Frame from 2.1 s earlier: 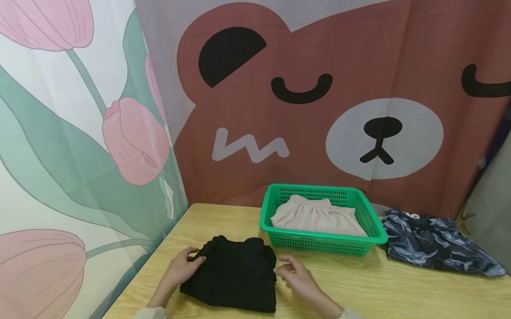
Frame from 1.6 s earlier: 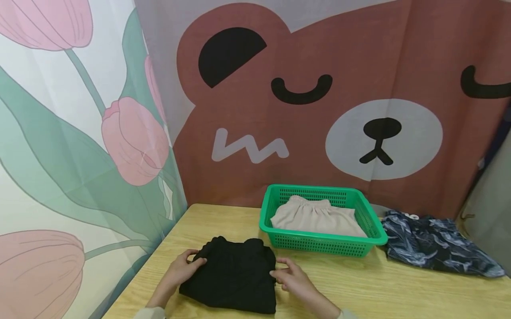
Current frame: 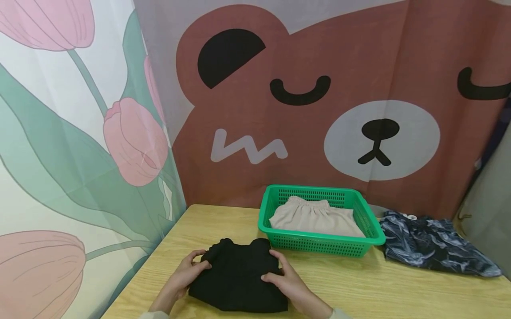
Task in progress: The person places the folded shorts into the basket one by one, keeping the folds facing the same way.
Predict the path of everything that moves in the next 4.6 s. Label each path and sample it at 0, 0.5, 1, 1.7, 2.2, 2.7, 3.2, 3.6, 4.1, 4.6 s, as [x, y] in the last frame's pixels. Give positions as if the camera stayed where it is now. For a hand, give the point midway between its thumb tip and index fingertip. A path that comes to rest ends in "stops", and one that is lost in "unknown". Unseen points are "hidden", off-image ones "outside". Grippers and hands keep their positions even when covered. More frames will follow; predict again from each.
black folded shorts: [237, 276] [238, 276] [240, 278] [237, 273] [238, 268] [250, 256] [264, 247] [275, 240] [288, 231] [299, 226]
left hand: [209, 260] [211, 258] [217, 262] [211, 256] [209, 251] [218, 242] [232, 233] [242, 226] [254, 218] [264, 211]
right hand: [268, 263] [263, 266] [264, 270] [263, 263] [266, 256] [280, 246] [296, 238] [309, 231] [323, 225] [334, 218]

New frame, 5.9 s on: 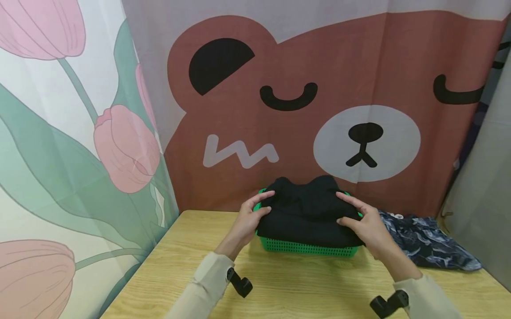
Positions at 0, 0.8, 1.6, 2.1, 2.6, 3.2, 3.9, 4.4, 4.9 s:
black folded shorts: [305, 214] [307, 203] [306, 205] [304, 208] [303, 211] [303, 214] [304, 216] stops
left hand: [275, 199] [279, 193] [280, 197] [282, 200] [283, 205] [282, 209] stops
right hand: [339, 205] [339, 196] [334, 198] [331, 200] [330, 205] [330, 210] [331, 216] [331, 222] [333, 222]

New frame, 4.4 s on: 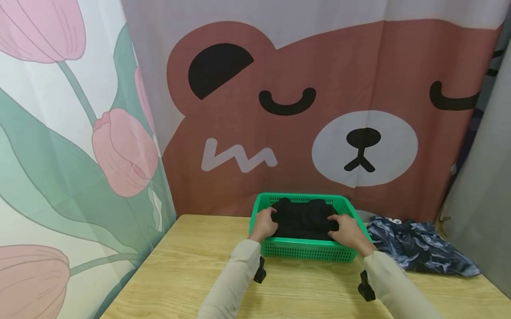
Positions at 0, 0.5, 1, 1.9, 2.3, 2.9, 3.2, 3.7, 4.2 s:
left hand: [278, 218] [280, 216] [282, 209] [307, 196] [323, 200] [346, 209] [353, 215] [360, 221] [366, 227]
right hand: [330, 226] [331, 226] [336, 218] [364, 212] [376, 214] [389, 224] [397, 233] [402, 241] [399, 246]

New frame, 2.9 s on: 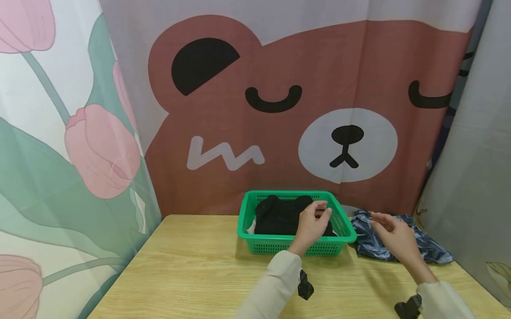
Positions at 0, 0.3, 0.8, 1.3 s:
left hand: [333, 205] [339, 211] [346, 216] [351, 222]
right hand: [373, 218] [380, 226] [384, 234] [382, 238]

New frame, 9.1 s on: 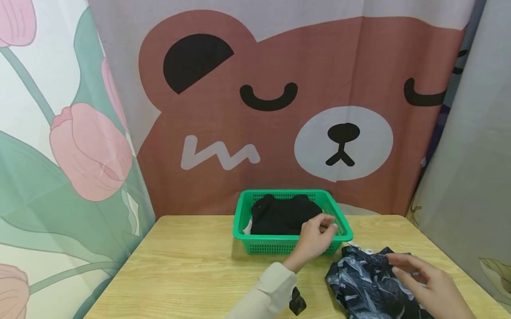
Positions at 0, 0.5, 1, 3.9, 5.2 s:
left hand: [341, 223] [332, 231] [332, 245] [352, 275] [355, 286]
right hand: [392, 263] [418, 255] [430, 256] [436, 287] [432, 293]

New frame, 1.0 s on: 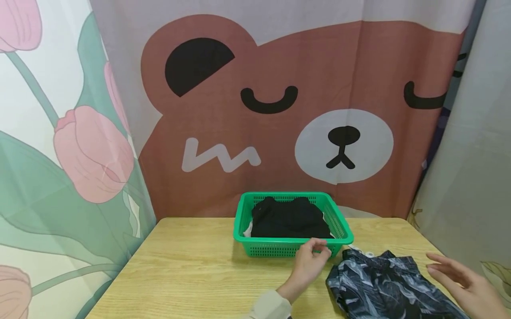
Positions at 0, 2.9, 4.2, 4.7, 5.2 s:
blue leaf-patterned shorts: [389, 289] [391, 290] [393, 294] [400, 290] [406, 284]
left hand: [332, 248] [352, 278] [355, 289] [364, 285] [367, 273]
right hand: [431, 259] [438, 290] [433, 297] [449, 294] [446, 282]

